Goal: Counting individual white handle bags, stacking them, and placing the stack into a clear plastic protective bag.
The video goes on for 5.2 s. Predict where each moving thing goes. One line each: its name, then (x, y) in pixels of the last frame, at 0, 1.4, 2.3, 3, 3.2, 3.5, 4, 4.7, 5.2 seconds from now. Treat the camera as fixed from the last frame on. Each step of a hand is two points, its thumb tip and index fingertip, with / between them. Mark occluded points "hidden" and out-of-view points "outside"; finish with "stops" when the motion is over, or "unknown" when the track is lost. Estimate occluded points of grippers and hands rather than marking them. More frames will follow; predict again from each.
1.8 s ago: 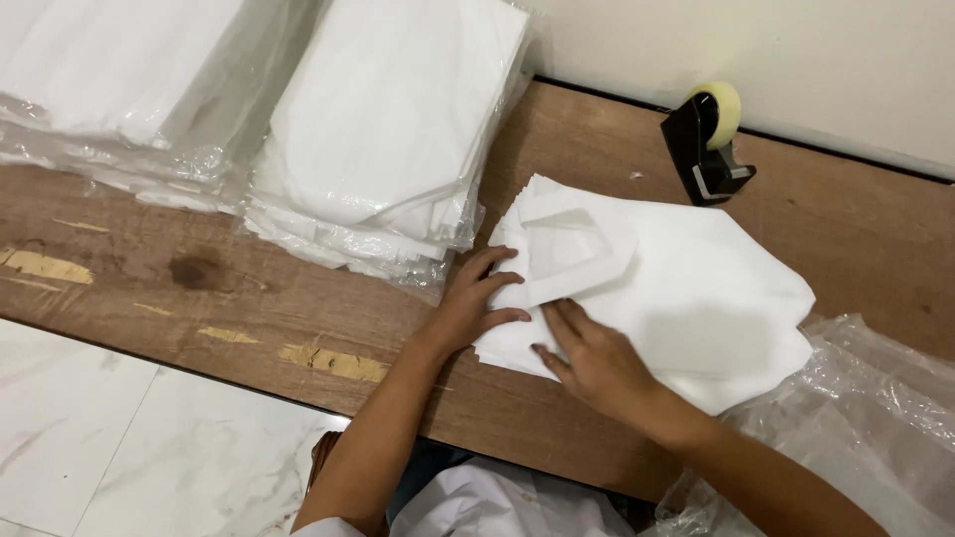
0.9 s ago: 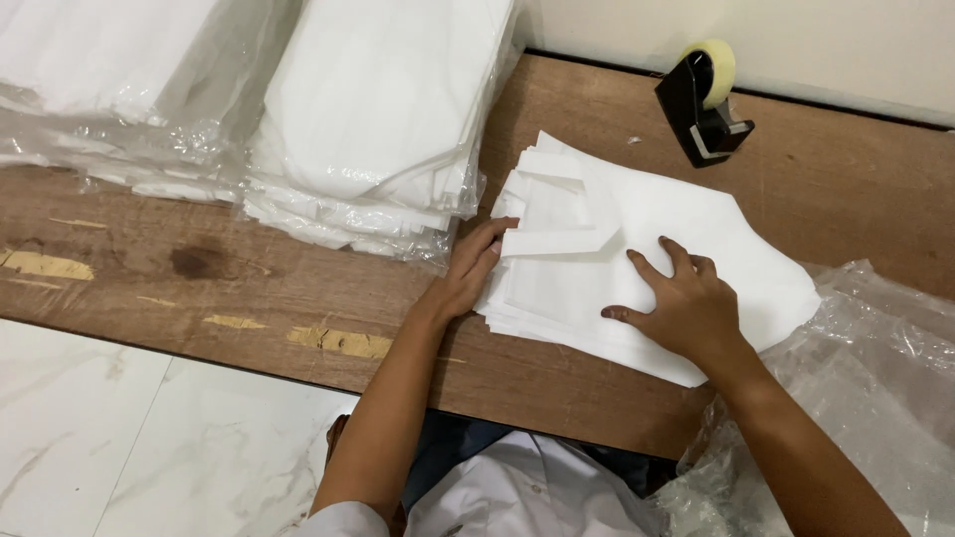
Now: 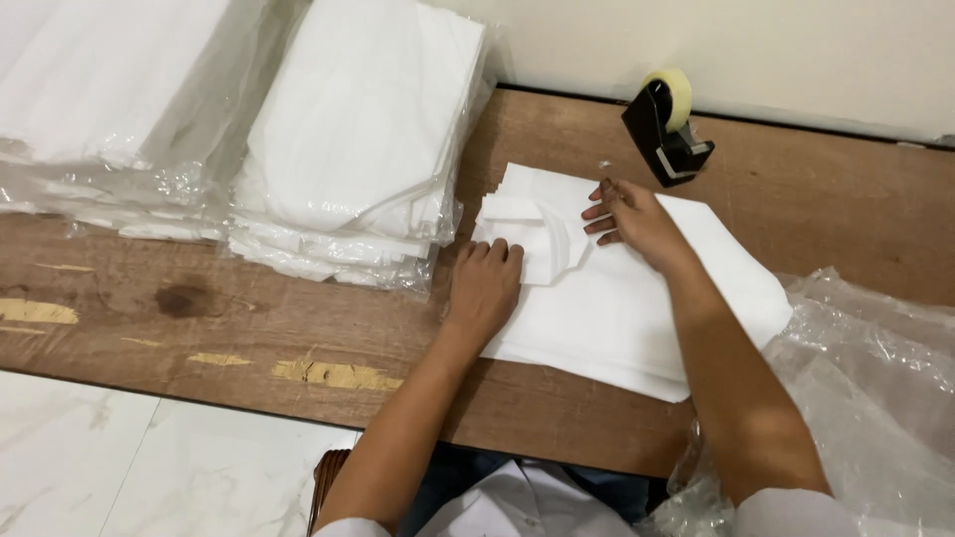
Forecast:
left hand: (509, 278)/(509, 260) (628, 272)/(609, 277) (522, 287)/(519, 256) (494, 273)/(487, 258) (479, 234)/(489, 242) (479, 225)/(481, 227) (591, 228)/(581, 211) (660, 272)/(653, 265) (673, 286)/(663, 282)
right hand: (602, 186)/(590, 202) (679, 194)/(629, 166) (648, 222)/(645, 205) (659, 212)/(655, 209) (661, 209)/(653, 210) (658, 206)/(653, 209) (656, 210)/(647, 210) (659, 209)/(627, 207) (622, 232)/(612, 205)

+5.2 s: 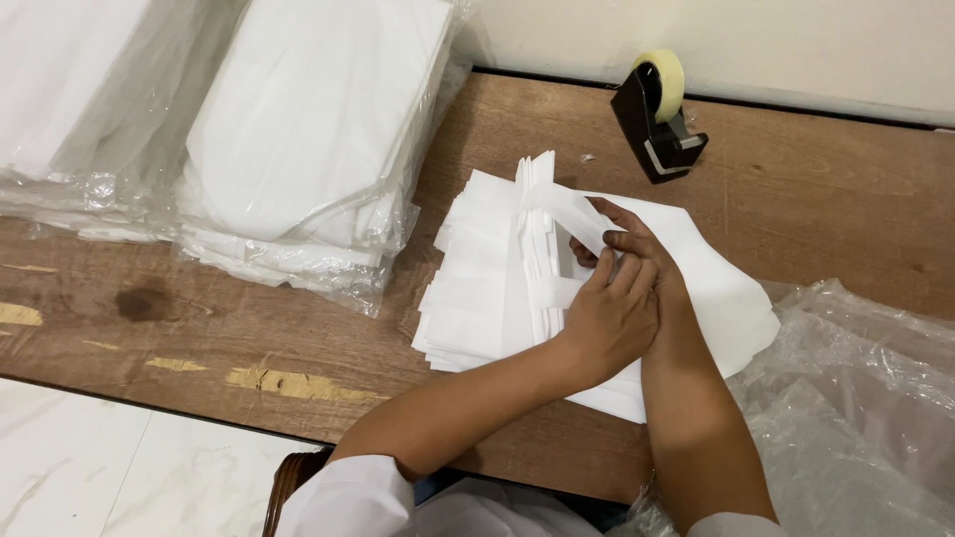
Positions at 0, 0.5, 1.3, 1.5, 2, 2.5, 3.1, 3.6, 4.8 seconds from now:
left hand: (645, 300)/(636, 293) (625, 318)/(639, 302) (464, 308)/(478, 278) (451, 295)/(467, 267) (412, 229)/(434, 233) (495, 236)/(491, 227) (619, 260)/(609, 251) (626, 308)/(612, 306) (547, 269)/(548, 247)
right hand: (596, 235)/(588, 204) (608, 215)/(590, 186) (611, 213)/(593, 183) (612, 212)/(597, 188) (611, 211)/(591, 181) (621, 208)/(591, 185) (640, 194)/(593, 181) (655, 187)/(581, 181) (606, 220)/(581, 178)

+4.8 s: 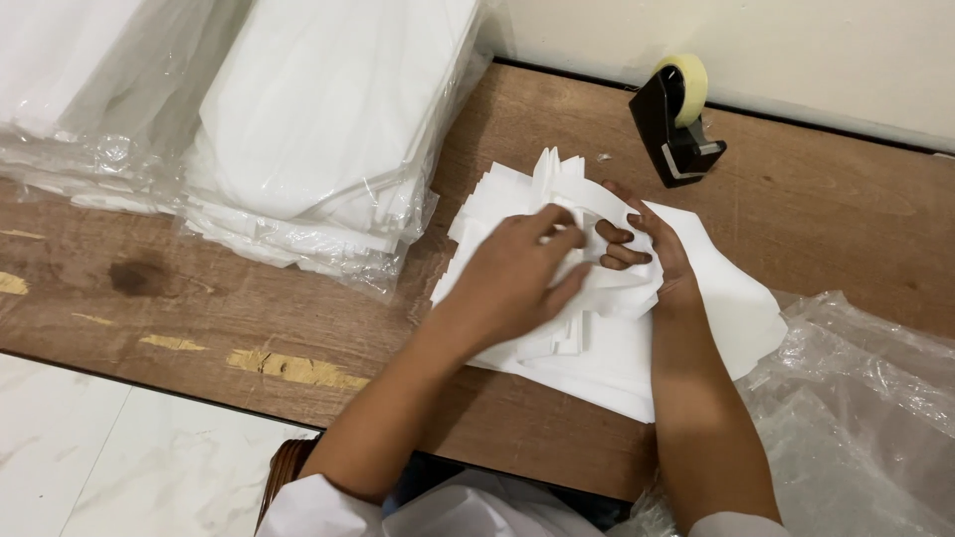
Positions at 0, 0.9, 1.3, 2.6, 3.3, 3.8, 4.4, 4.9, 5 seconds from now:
left hand: (577, 272)/(576, 250) (458, 293)/(477, 244) (433, 222)/(458, 231) (635, 311)/(619, 298) (619, 296)/(626, 276) (492, 345)/(498, 285) (455, 294)/(467, 283) (418, 258)/(446, 278) (414, 256)/(446, 277)

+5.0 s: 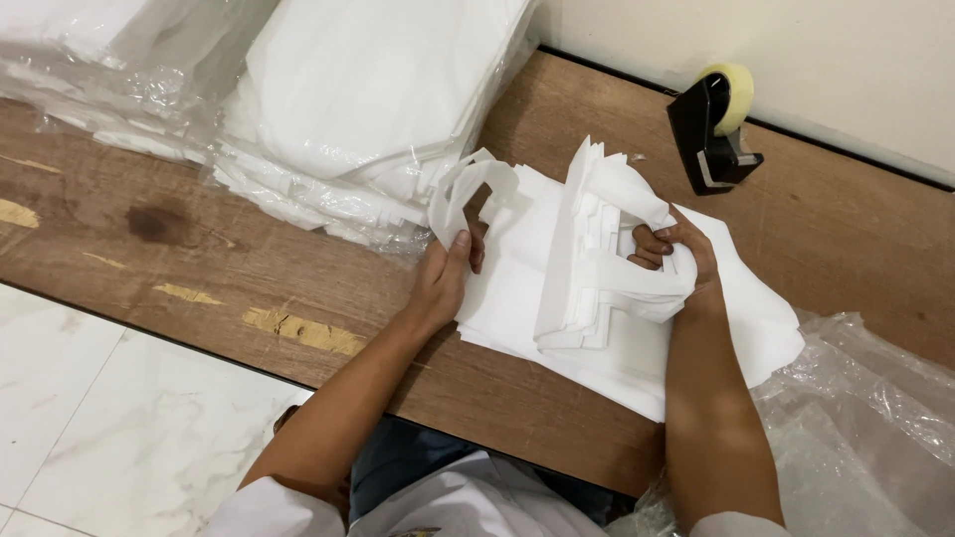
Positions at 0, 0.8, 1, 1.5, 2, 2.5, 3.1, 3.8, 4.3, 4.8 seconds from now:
stack of white handle bags: (624, 289) (647, 287) (647, 289) (648, 291) (640, 291) (604, 274) (603, 270) (617, 269) (634, 279) (631, 283)
left hand: (459, 227)/(486, 252) (669, 257)/(658, 238) (691, 276)/(669, 266) (659, 286)/(639, 271) (647, 300)/(633, 281) (558, 274)/(551, 240) (500, 311)/(514, 266) (518, 177)/(519, 184) (680, 272)/(673, 246) (641, 294)/(628, 293)
right hand: (661, 237)/(637, 195) (654, 229)/(632, 185) (665, 221)/(644, 175) (667, 213)/(658, 166) (653, 230)/(650, 174) (628, 235)/(614, 182) (644, 230)/(630, 178) (651, 220)/(642, 213) (654, 224)/(639, 192) (651, 216)/(639, 198)

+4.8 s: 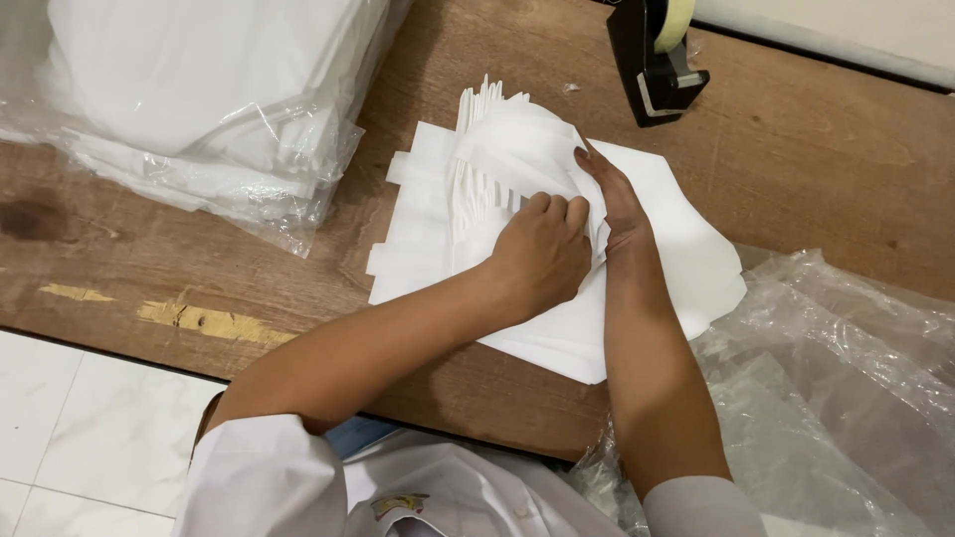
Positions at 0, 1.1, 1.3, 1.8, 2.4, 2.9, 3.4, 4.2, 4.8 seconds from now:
stack of white handle bags: (564, 239) (553, 240) (554, 240) (547, 243) (552, 241) (572, 249) (559, 248) (489, 265) (517, 255)
left hand: (566, 253)/(555, 252) (410, 262)/(430, 213) (409, 283)/(429, 229) (388, 251)/(386, 235) (485, 232)/(478, 200) (542, 297)/(558, 224) (478, 251)/(488, 203) (349, 233)/(359, 180) (376, 247)/(373, 205)
right hand: (585, 159)/(577, 138) (573, 194)/(555, 140) (577, 193)/(559, 144) (579, 193)/(561, 145) (574, 182)/(559, 147) (572, 170)/(554, 152) (554, 137)/(534, 133) (459, 65)/(497, 45) (503, 167)/(503, 117)

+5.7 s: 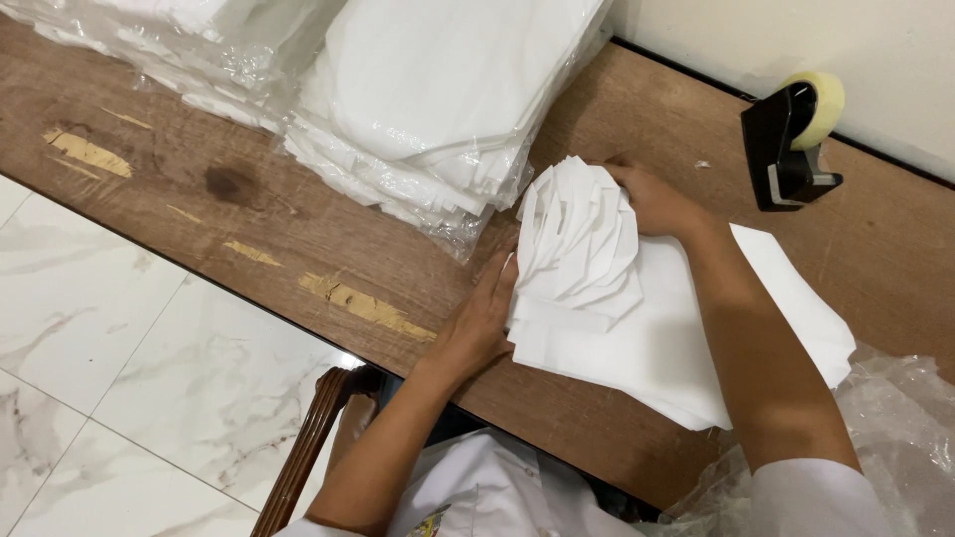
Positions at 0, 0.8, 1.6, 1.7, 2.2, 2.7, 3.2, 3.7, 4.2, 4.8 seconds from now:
stack of white handle bags: (671, 295) (661, 299) (662, 304) (665, 305) (678, 314) (692, 261) (673, 275) stops
left hand: (519, 348)/(517, 253) (537, 333)/(511, 249) (536, 334)/(517, 240) (537, 339)/(522, 243) (531, 354)/(541, 255) (556, 338)/(554, 235) (544, 354)/(543, 238) (565, 339)/(557, 262) (579, 289)/(567, 273) (573, 291)/(586, 268)
right hand: (588, 209)/(583, 173) (592, 201)/(587, 166) (700, 238)/(704, 189) (718, 260)/(721, 207) (737, 302)/(752, 240) (757, 234)/(768, 171) (727, 255)/(740, 183) (718, 254)/(744, 189) (734, 246)/(744, 197) (725, 237)/(717, 193)

